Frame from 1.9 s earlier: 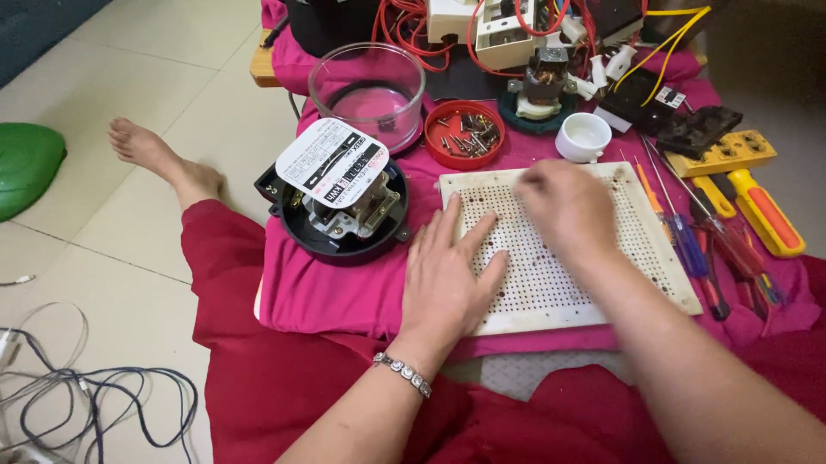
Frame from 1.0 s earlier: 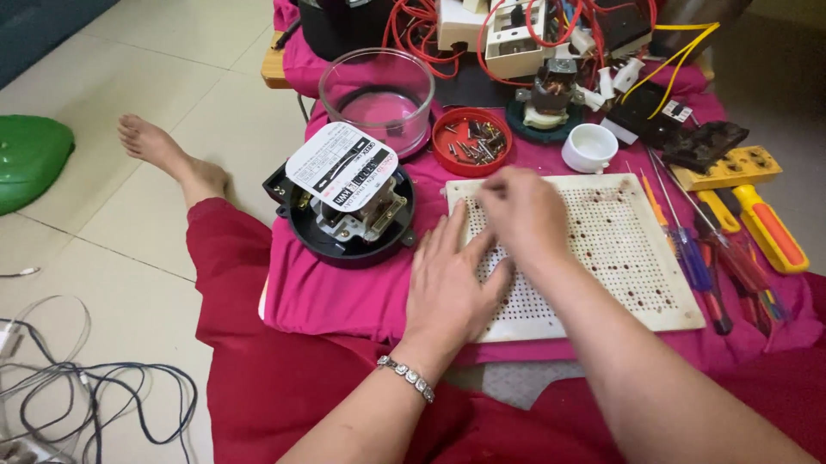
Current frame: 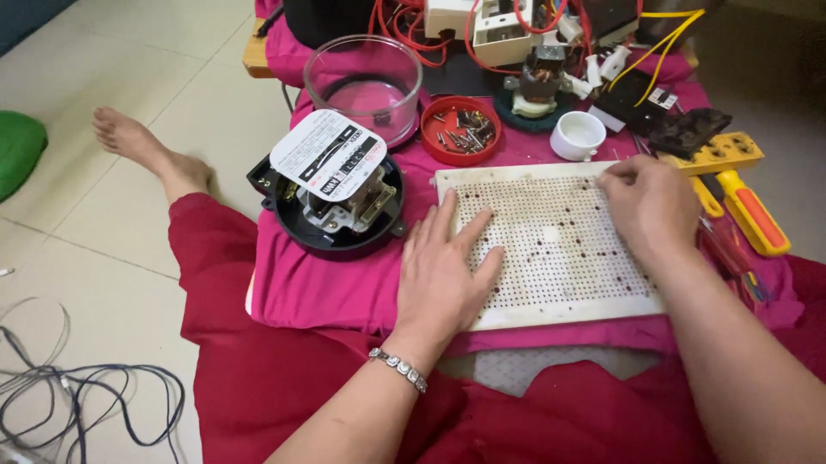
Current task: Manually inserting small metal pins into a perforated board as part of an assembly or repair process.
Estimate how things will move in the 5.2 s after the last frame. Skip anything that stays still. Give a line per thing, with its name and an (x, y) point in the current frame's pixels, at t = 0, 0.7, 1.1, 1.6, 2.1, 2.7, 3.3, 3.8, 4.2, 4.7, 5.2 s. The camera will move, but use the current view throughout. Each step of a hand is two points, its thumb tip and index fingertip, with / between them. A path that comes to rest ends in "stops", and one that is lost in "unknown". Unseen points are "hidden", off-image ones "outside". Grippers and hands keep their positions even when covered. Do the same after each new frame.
small grey wad: (603, 180) (646, 221) (623, 174) (623, 169) (631, 164) (628, 174) (626, 185) (620, 185) (621, 181) (636, 211) (659, 256)
right hand: (606, 180)/(613, 182) (652, 223)/(661, 223) (632, 178)/(643, 178) (630, 168)/(641, 169) (639, 168)/(647, 170) (640, 164)/(645, 159) (637, 190)/(643, 190) (625, 192)/(632, 191) (627, 189)/(631, 183) (650, 217)/(648, 214) (666, 260)/(670, 259)

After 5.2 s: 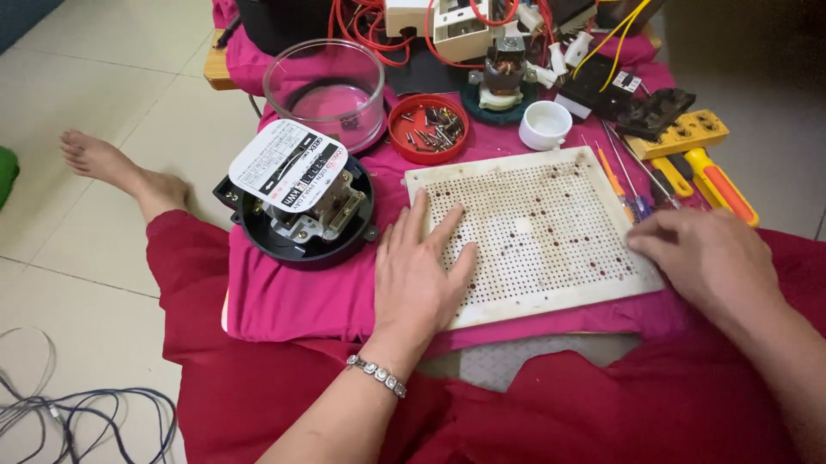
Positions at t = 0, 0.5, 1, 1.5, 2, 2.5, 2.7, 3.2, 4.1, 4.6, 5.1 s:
small grey wad: (627, 240) (636, 248) (644, 263) (649, 272) (574, 297) (617, 292) (650, 286) (615, 297) hidden hidden hidden
right hand: (634, 243)/(638, 242) (640, 253)/(647, 251) (651, 269)/(657, 267) (659, 277)/(668, 279) (584, 305)/(586, 304) (628, 303)/(637, 304) (663, 291)/(682, 300) (627, 304)/(633, 306) (621, 270)/(631, 269) (593, 249)/(603, 249) (588, 246)/(601, 243)

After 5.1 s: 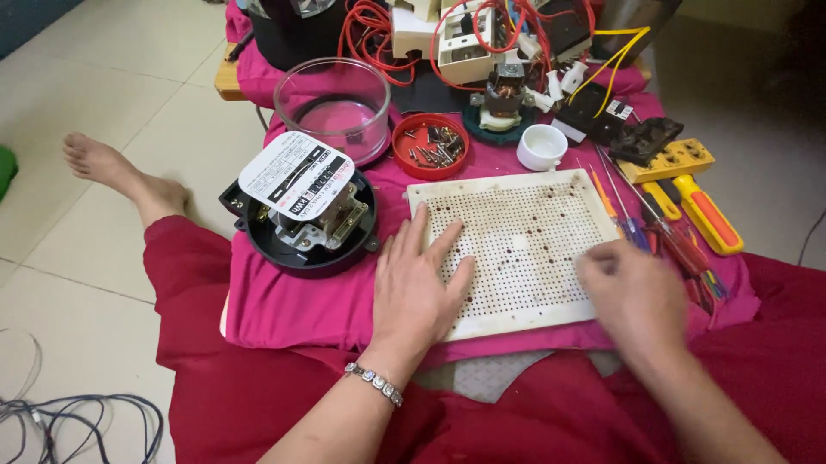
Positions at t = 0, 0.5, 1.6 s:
right hand: (585, 264)/(597, 261) (606, 263)/(616, 267) (541, 324)/(541, 317)

